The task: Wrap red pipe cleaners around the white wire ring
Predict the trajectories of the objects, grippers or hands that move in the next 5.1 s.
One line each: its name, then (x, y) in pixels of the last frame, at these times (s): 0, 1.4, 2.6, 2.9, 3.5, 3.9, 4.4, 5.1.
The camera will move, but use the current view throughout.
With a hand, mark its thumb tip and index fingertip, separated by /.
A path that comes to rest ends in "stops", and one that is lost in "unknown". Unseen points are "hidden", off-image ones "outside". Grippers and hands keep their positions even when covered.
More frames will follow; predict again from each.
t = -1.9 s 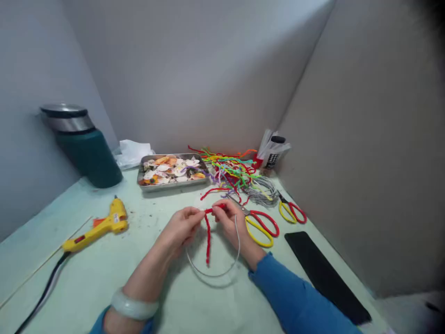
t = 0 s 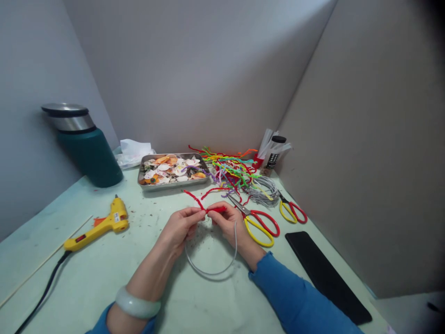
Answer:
white wire ring: (211, 274) (215, 273) (212, 227) (225, 263) (218, 270) stops
left hand: (208, 211)/(204, 215) (209, 213)/(206, 214) (210, 208)/(212, 211) (212, 212)/(213, 207) (211, 211)/(206, 213) stops
right hand: (209, 212)/(209, 211) (211, 210)/(211, 212) (214, 206)/(214, 211) (217, 204)/(216, 206) (212, 209)/(211, 207) (208, 215)/(209, 209) (212, 213)/(219, 196) (212, 215)/(213, 203)

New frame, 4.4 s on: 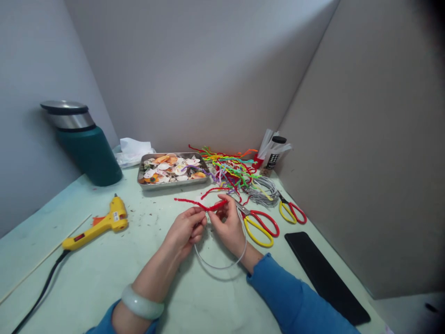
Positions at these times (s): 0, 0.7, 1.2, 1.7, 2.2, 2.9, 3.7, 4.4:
right hand: (212, 213)/(219, 196) (212, 214)/(213, 203) (212, 217)/(212, 206) (214, 214)/(211, 202) (208, 214)/(207, 214) (209, 213)/(206, 213) (210, 213)/(208, 210) (213, 211)/(212, 209)

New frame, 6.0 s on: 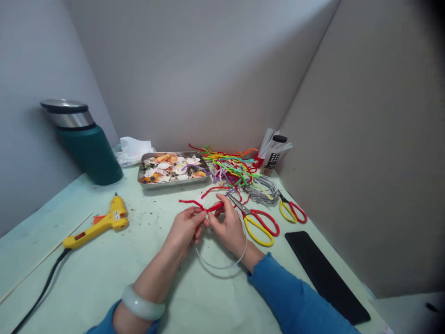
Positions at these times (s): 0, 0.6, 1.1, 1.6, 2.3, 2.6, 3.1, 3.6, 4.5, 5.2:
white wire ring: (220, 267) (219, 265) (213, 267) (213, 276) (211, 276) (211, 280) (211, 276) (213, 268) (214, 264) (217, 266)
right hand: (210, 214)/(217, 195) (219, 205)/(218, 193) (219, 203)/(214, 197) (209, 212)/(208, 211) (212, 211)/(207, 208) (207, 217)/(205, 208) (210, 215)/(208, 207) (210, 213)/(216, 197) (209, 216)/(219, 191) (214, 209)/(215, 198)

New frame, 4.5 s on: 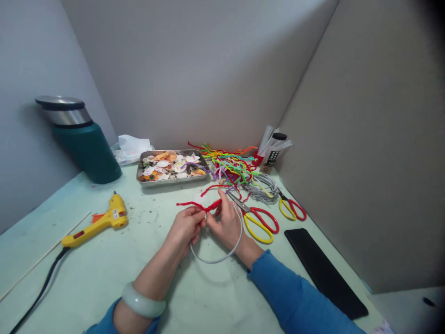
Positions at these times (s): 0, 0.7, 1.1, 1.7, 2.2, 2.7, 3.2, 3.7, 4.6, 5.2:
white wire ring: (214, 262) (218, 263) (217, 265) (218, 266) (220, 264) (218, 264) (215, 269) (208, 258) (186, 217) (189, 216)
left hand: (207, 211)/(205, 216) (207, 211)/(204, 209) (207, 210)/(200, 208) (209, 208)/(207, 209) (207, 205)/(204, 216) (211, 207)/(211, 213) (207, 209)/(209, 213) (205, 204)/(206, 207) (212, 215)/(208, 221) (213, 215)/(209, 220)
right hand: (209, 214)/(219, 189) (214, 207)/(215, 196) (214, 205)/(213, 200) (215, 203)/(214, 206) (216, 204)/(214, 205) (216, 203)/(215, 205) (216, 203)/(214, 206) (207, 211)/(208, 210) (220, 201)/(218, 200) (218, 202)/(219, 202)

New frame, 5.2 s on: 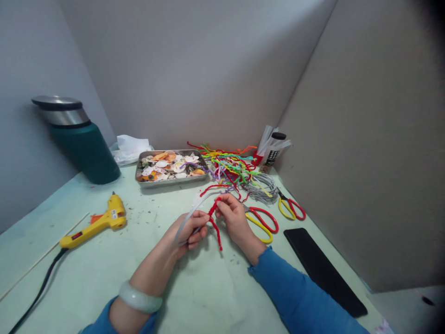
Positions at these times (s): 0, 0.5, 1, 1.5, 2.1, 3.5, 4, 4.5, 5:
white wire ring: (188, 216) (205, 228) (207, 240) (216, 267) (213, 271) (217, 265) (216, 270) (218, 268) (219, 267)
red pipe cleaner: (211, 212) (212, 208) (206, 200) (208, 206) stops
left hand: (212, 215)/(208, 220) (211, 214)/(209, 217) (206, 206)/(205, 209) (208, 210)/(207, 210) (201, 212)/(202, 221) (207, 206)/(204, 211) (208, 211)/(204, 212) (208, 210)/(203, 210) (208, 211)/(206, 217)
right hand: (217, 203)/(218, 202) (218, 204)/(218, 203) (205, 213)/(207, 210) (214, 203)/(212, 205) (212, 207)/(211, 207) (216, 204)/(215, 205) (208, 212)/(209, 207) (210, 211)/(218, 193) (210, 211)/(213, 204)

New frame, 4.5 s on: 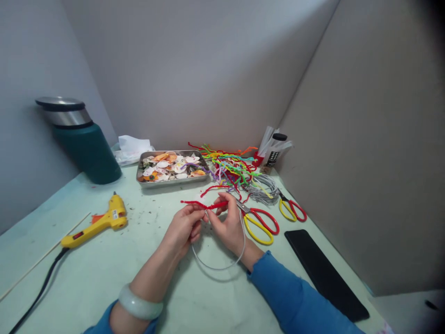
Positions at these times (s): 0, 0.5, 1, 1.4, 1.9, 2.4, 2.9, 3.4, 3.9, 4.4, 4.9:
red pipe cleaner: (209, 207) (207, 208) (207, 209) (205, 209) (205, 209) (202, 211) (205, 208) (205, 211) (210, 216) (209, 206) (211, 206)
left hand: (208, 211)/(204, 211) (209, 212)/(206, 218) (206, 204)/(204, 218) (205, 206)/(203, 221) (205, 207)/(205, 220) (209, 211)/(207, 214) (210, 210)/(209, 212) (206, 211)/(205, 213) (211, 208)/(202, 220) (209, 206)/(205, 210) (210, 207)/(208, 209)
right hand: (211, 211)/(219, 194) (210, 212)/(213, 205) (210, 214)/(212, 209) (207, 214)/(208, 207) (209, 214)/(206, 212) (212, 212)/(208, 212) (214, 209)/(210, 210) (213, 211)/(209, 211) (212, 213)/(206, 211) (218, 208)/(220, 191) (220, 207)/(215, 203)

